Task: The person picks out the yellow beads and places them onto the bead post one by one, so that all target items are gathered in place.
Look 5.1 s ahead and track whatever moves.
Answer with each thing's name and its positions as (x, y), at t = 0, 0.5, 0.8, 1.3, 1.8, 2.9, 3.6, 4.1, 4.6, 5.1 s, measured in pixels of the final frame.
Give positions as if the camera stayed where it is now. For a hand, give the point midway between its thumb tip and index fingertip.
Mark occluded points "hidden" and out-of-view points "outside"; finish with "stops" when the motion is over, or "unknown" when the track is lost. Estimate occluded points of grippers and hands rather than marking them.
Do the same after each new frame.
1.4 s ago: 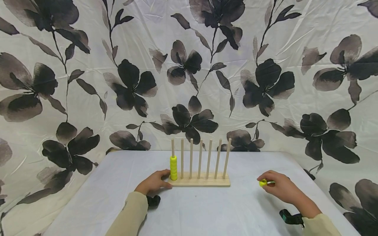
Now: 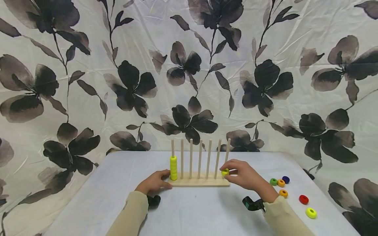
yellow bead: (225, 172) (214, 167) (207, 161) (198, 151) (192, 147) (181, 136) (175, 135) (173, 136) stops
right hand: (216, 173) (205, 167) (199, 162) (189, 152) (184, 148) (174, 137) (168, 136) (167, 137) stops

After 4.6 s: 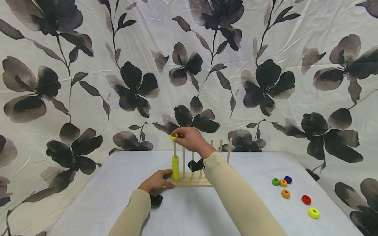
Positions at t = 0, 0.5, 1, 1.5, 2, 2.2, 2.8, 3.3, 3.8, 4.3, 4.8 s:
yellow bead: (174, 138) (174, 139) (175, 154) stops
right hand: (168, 138) (168, 139) (169, 138) (178, 139) (191, 142) (197, 144) (222, 154) (243, 165) (263, 175) (280, 184) (290, 196)

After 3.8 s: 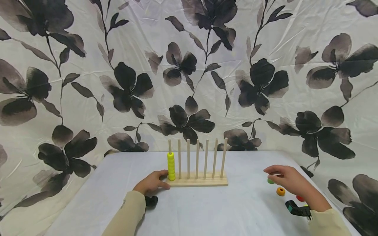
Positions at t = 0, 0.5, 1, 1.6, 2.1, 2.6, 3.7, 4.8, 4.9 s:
yellow bead: (308, 210) (308, 210) (308, 210) (307, 210) (305, 208) (298, 205) (271, 192) (241, 177) (239, 176)
right hand: (258, 174) (275, 182) (285, 194) (292, 205) (293, 209) (286, 207) (263, 193) (234, 177) (232, 176)

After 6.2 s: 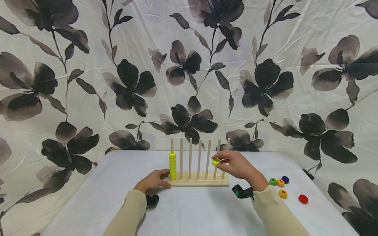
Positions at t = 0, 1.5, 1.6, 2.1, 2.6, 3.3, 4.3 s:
yellow bead: (216, 162) (185, 140) (183, 139) (176, 137) (173, 136) (171, 137) (172, 150)
right hand: (208, 162) (179, 141) (176, 141) (169, 138) (167, 136) stops

